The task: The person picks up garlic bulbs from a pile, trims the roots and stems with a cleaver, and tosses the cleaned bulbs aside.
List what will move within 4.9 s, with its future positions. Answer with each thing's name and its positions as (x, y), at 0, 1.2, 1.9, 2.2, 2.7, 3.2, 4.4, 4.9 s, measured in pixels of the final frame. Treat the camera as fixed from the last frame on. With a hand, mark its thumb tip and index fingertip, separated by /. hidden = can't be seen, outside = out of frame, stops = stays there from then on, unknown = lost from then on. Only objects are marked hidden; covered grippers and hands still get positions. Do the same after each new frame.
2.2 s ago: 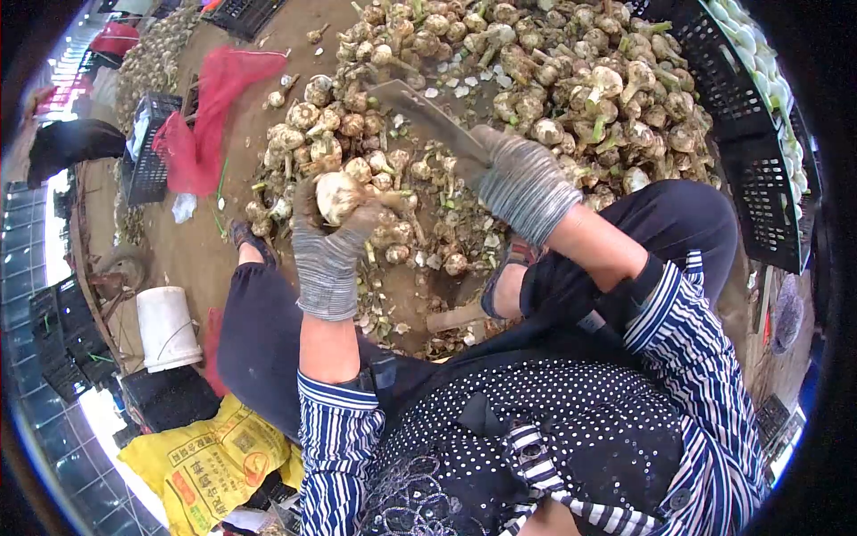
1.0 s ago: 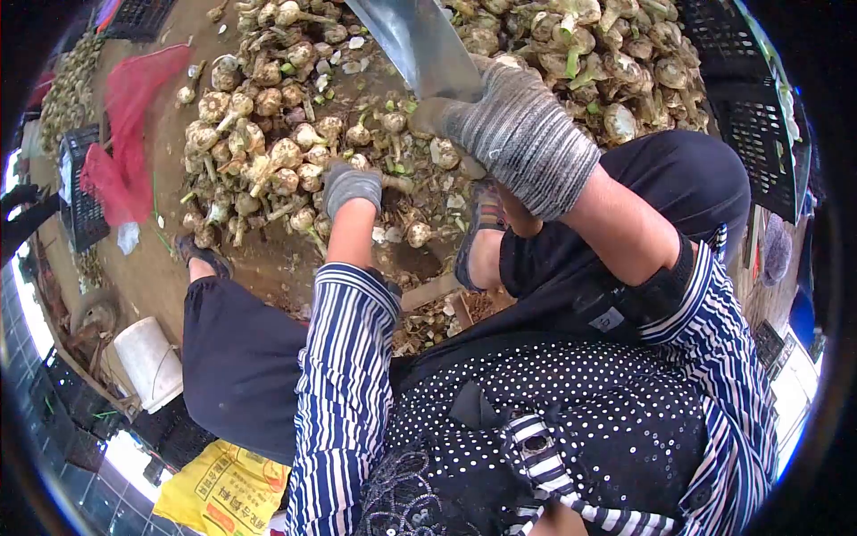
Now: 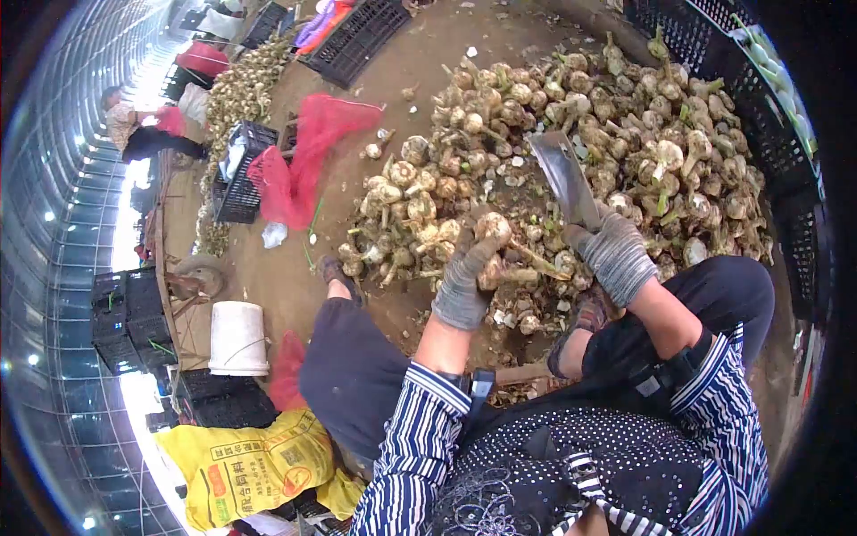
cleaver with wooden handle: (569, 185) (538, 192) (541, 188) (658, 150) (643, 163) (636, 167) (623, 181) (625, 280)
pair of garlic bulbs: (491, 248) (482, 292) (448, 247) (547, 213) hidden hidden hidden hidden
handful of small garlic bulbs: hidden hidden hidden hidden (530, 228) (530, 241) (484, 238) (532, 314)
left hand: (495, 238)/(493, 214) (498, 317)/(475, 250) (418, 261)/(433, 213) (539, 197)/(548, 196) (511, 245)/(504, 223) (535, 254)/(519, 228) (463, 215)/(488, 211) (527, 321)/(529, 298)
right hand: (570, 233)/(574, 217) (569, 226)/(569, 211) (549, 246)/(547, 219) (636, 166)/(630, 164) (620, 182)/(617, 177) (623, 194)/(613, 195) (598, 201)/(594, 205) (545, 330)/(546, 332)

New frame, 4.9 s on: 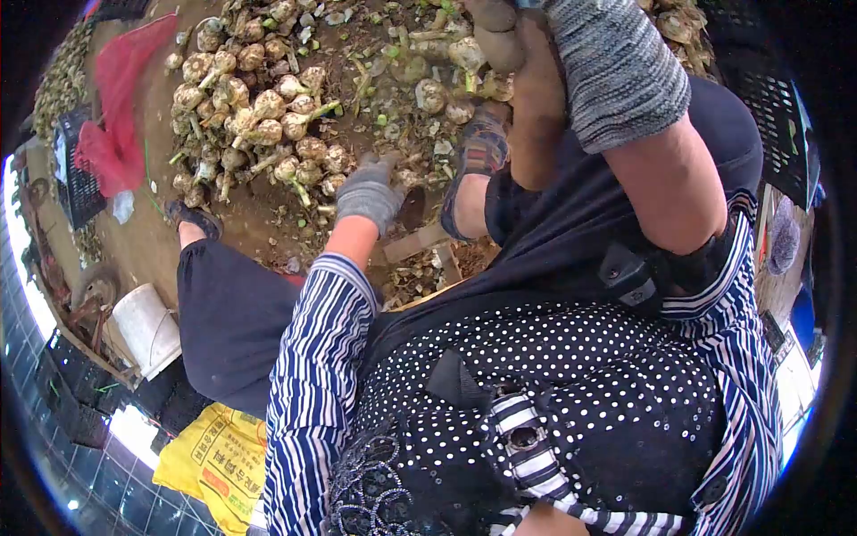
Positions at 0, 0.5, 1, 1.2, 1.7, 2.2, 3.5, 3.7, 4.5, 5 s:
cleaver with wooden handle: (536, 107) (523, 102) (522, 109) (514, 99) outside outside outside outside hidden hidden
handful of small garlic bulbs: (404, 178) (378, 168) (345, 156) (367, 155) hidden hidden (212, 479) (283, 494) hidden hidden
left hand: (400, 189)/(395, 159) (405, 214)/(408, 179) (332, 155)/(356, 158) (346, 150)/(349, 157) (328, 120)/(305, 106) (330, 150)/(312, 122) (218, 493)/(185, 464) (286, 505)/(262, 484) (209, 453)/(202, 447) (272, 108)/(271, 102)
right hand: (405, 219)/(409, 218) (382, 213)/(390, 214) (387, 155)/(397, 165) (394, 74)/(401, 93) outside/(433, 23) outside/(435, 26) outside (247, 19)/outside (116, 4)/(152, 5) outside

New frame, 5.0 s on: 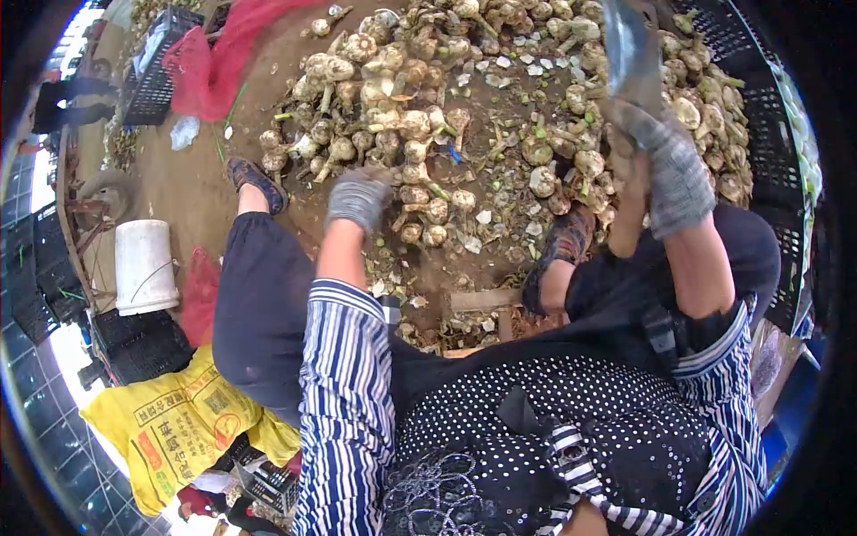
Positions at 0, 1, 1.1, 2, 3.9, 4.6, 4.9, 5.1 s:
cleaver with wooden handle: (632, 64) (628, 76) (631, 75) (482, 167) (588, 80) (596, 95) (542, 117) (492, 141)
large garlic bulb: hidden (361, 97) (346, 101) (366, 268) (431, 189) hidden hidden hidden
white garlic bulb: hidden hidden hidden hidden hidden (424, 157) (455, 152) (468, 156)
left hand: (388, 180)/(382, 172) (363, 89)/(355, 89) (316, 88)/(320, 85) (391, 220)/(379, 199) (501, 197)/(482, 165) (434, 158)/(418, 145) (446, 127)/(458, 131) (479, 164)/(461, 145)
right hand: (613, 107)/(609, 107) (613, 111)/(615, 128) (614, 115)/(616, 129) (519, 206)/(523, 189) (600, 135)/(603, 119) (591, 145)/(595, 126) (573, 164)/(577, 149) (555, 176)/(555, 161)

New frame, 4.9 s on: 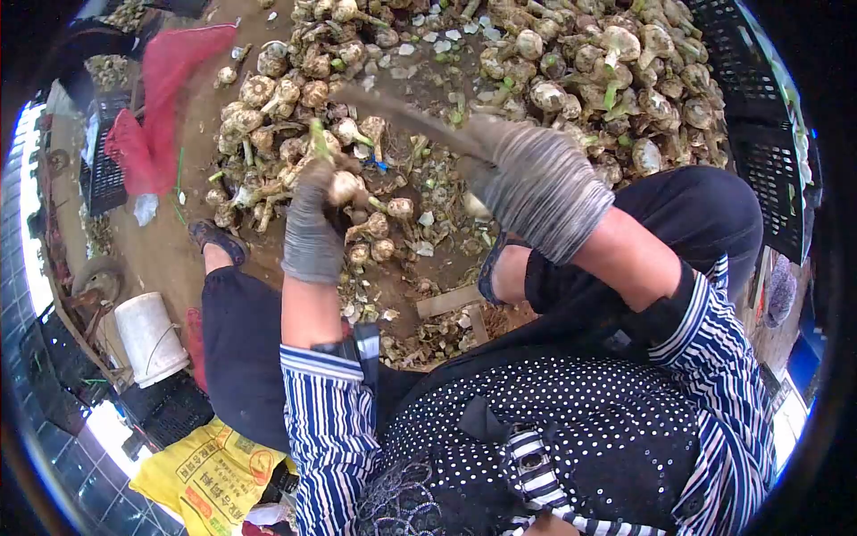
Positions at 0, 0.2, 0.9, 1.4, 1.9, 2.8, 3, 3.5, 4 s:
cleaver with wooden handle: (415, 121) (354, 181) (396, 154) (357, 274) (417, 128) (491, 45) (493, 48) (361, 242) (361, 282)
white garlic bulb: (343, 188) (354, 190) (402, 199) (375, 223) (366, 228) hidden hidden hidden hidden
brownish garlic bulb: (374, 129) (374, 129) (374, 129) (374, 129) (376, 128) (380, 126) (364, 112) (375, 179) (386, 195)
left hand: (320, 170)/(344, 159) (348, 211)/(331, 192) (394, 227)/(373, 188) (407, 250)/(403, 228) (377, 245)/(367, 204) (384, 141)/(361, 111) (384, 133)/(370, 111) (406, 227)/(400, 204) (359, 270)/(374, 228)
right hand: (467, 166)/(474, 143) (445, 192)/(443, 171) (446, 203)/(446, 185) (454, 263)/(437, 236) (496, 139)/(485, 125) (498, 114)/(509, 92) (502, 115)/(511, 93) (474, 216)/(456, 185) (470, 242)/(441, 200)

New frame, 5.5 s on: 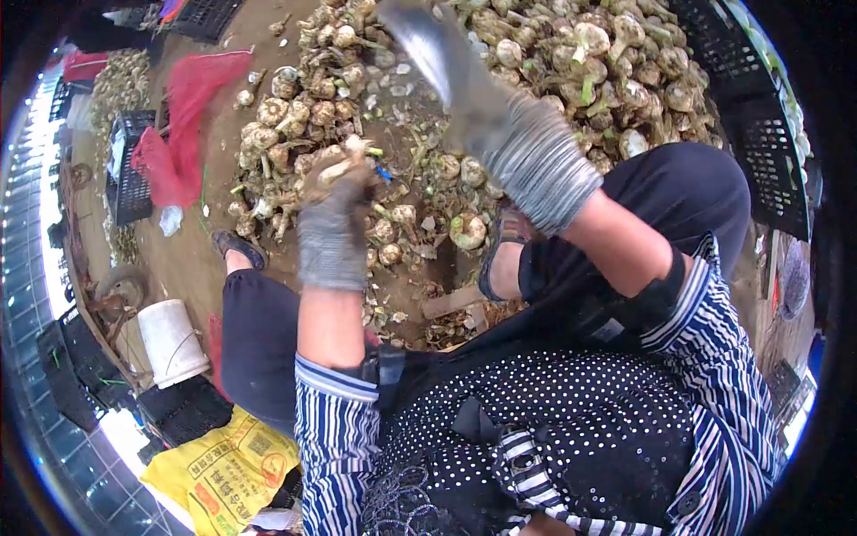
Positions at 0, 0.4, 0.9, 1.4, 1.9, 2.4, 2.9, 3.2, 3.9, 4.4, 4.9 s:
cleaver with wooden handle: (442, 60) (471, 52) (455, 70) (384, 170) (407, 144) (356, 222) (366, 251) (454, 44) (443, 68) (415, 148) (410, 137)
garlic bulb with green stem: (355, 146) (365, 162) (373, 175) (355, 252) (368, 175) (381, 197) (366, 202) (374, 152) (404, 96) stops
garlic bulb with dry stem: hidden hidden hidden hidden hidden hidden hidden hidden (392, 176) (312, 213) (404, 181)
left hand: (363, 170)/(352, 146) (366, 154)/(358, 128) (366, 159)/(364, 151) (337, 220)/(335, 192) (350, 198)/(333, 186) (404, 228)/(394, 189) (396, 242)/(381, 209) (400, 182)/(372, 133) (393, 170)/(379, 162) (326, 215)/(304, 202) (371, 196)/(366, 177)
right hand: (460, 132)/(461, 115) (466, 114)/(475, 110) (458, 133)/(464, 125) (444, 193)/(446, 174) (432, 201)/(434, 187) (473, 242)/(433, 194) (441, 201)/(418, 175) (490, 96)/(492, 82) (462, 120)/(471, 112) (456, 172)/(459, 158) (434, 199)/(437, 184)

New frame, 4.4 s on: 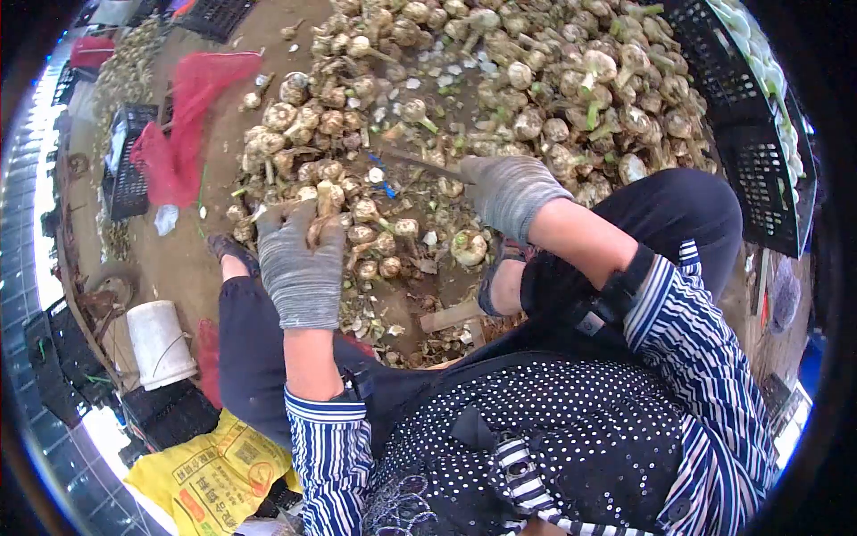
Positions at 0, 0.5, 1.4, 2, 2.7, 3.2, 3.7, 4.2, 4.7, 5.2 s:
cleaver with wooden handle: (424, 163) (420, 152) (411, 210) (369, 281) (497, 78) (463, 95) (369, 182) (378, 191) (378, 201) (413, 152)
garlic bulb with dry stem: (325, 221) (418, 196) (395, 231) (377, 235) hidden hidden (471, 155) (471, 155) (471, 155) hidden
small garlic bulb: hidden hidden hidden hidden (359, 207) (369, 218) (349, 254) (349, 254) (365, 245) (360, 257)
left hand: (335, 223)/(314, 209) (384, 208)/(377, 189) (429, 256)/(407, 205) (404, 269)/(393, 234) (429, 190)/(414, 165) (379, 231)/(352, 208) (338, 231)/(356, 232) (349, 268)/(345, 229) (366, 254)/(366, 231) (359, 248)/(357, 235)
right hand: (463, 189)/(466, 175) (441, 213)/(443, 199) (450, 237)/(440, 206) (450, 243)/(423, 213) (491, 124)/(499, 100) (465, 148)/(477, 127) (424, 209)/(425, 196) (429, 225)/(432, 214) (430, 234)/(430, 217) (429, 202)/(437, 172)

